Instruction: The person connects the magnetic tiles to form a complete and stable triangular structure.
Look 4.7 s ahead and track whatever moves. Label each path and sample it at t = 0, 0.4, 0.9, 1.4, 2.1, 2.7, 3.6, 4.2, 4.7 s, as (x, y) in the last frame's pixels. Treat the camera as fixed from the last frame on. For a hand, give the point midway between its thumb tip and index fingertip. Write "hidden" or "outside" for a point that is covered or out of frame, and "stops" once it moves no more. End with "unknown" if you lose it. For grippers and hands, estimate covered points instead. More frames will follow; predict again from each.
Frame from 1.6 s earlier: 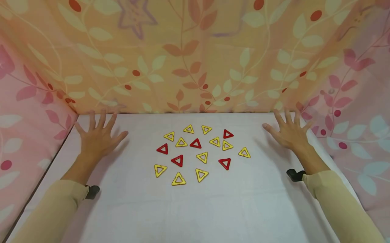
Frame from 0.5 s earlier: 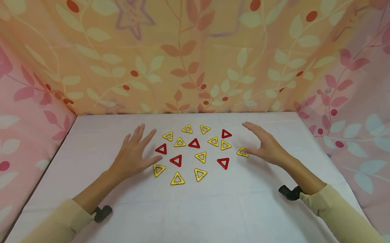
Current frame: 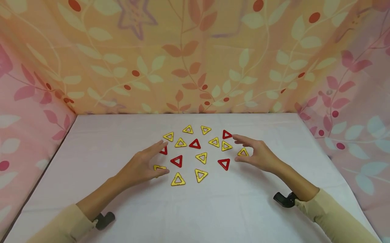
yellow triangular magnetic tile with red back: (178, 180) (178, 180) (178, 180) (178, 180) (182, 178) (184, 177) (187, 178) stops
left hand: (166, 159) (173, 170) (174, 180) (174, 180) (180, 177) (182, 177) (184, 177) stops
right hand: (233, 148) (225, 155) (218, 165) (208, 171) (204, 172) (201, 172) (199, 176) stops

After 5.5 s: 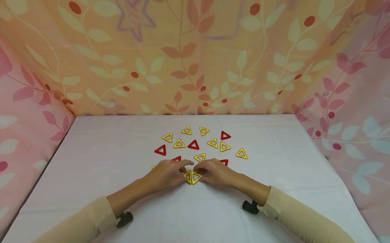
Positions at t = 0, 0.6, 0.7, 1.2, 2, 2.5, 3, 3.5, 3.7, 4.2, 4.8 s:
right hand: (194, 178) (195, 178) (195, 178) (195, 177) (198, 172) (203, 156) (200, 157) (199, 159) (200, 160) (200, 161) (199, 164)

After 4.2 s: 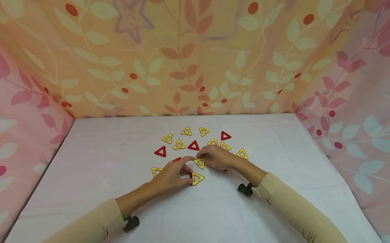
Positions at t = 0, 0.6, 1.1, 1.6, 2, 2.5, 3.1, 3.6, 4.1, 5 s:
yellow triangular magnetic tile: (200, 163) (200, 166) (200, 167) (200, 168) stops
right hand: (200, 162) (199, 165) (198, 166) (198, 168) stops

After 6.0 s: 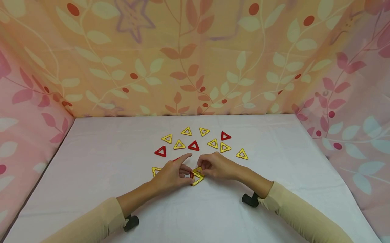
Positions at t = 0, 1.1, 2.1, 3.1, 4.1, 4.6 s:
right hand: (199, 172) (198, 177) (198, 179) (198, 167) (224, 164) (221, 167)

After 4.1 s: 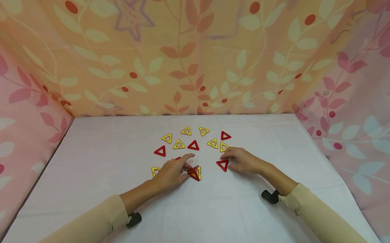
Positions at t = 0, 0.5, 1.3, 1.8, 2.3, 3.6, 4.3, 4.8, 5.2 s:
red triangular magnetic tile with yellow back: (223, 165) (221, 167) (214, 171) (210, 173) (209, 173) (206, 173) stops
right hand: (223, 164) (221, 167) (213, 172) (209, 174) (208, 175) (205, 174) (205, 173) (204, 173) (202, 173)

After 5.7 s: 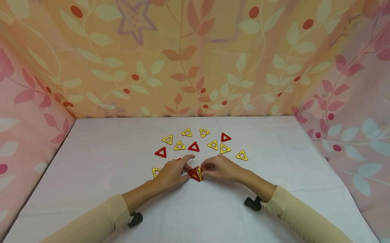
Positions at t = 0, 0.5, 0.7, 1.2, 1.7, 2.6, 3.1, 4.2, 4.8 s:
yellow triangular magnetic tile: (225, 148) (225, 148) (225, 148) (225, 148) (225, 148) (225, 148) (225, 148) (223, 152) (219, 158)
left hand: (192, 169) (192, 169) (192, 168) (193, 169) (194, 168) (196, 171) (183, 159) stops
right hand: (200, 174) (198, 175) (198, 175) (198, 175) (200, 175) (205, 179) (219, 159) (221, 152) (217, 158)

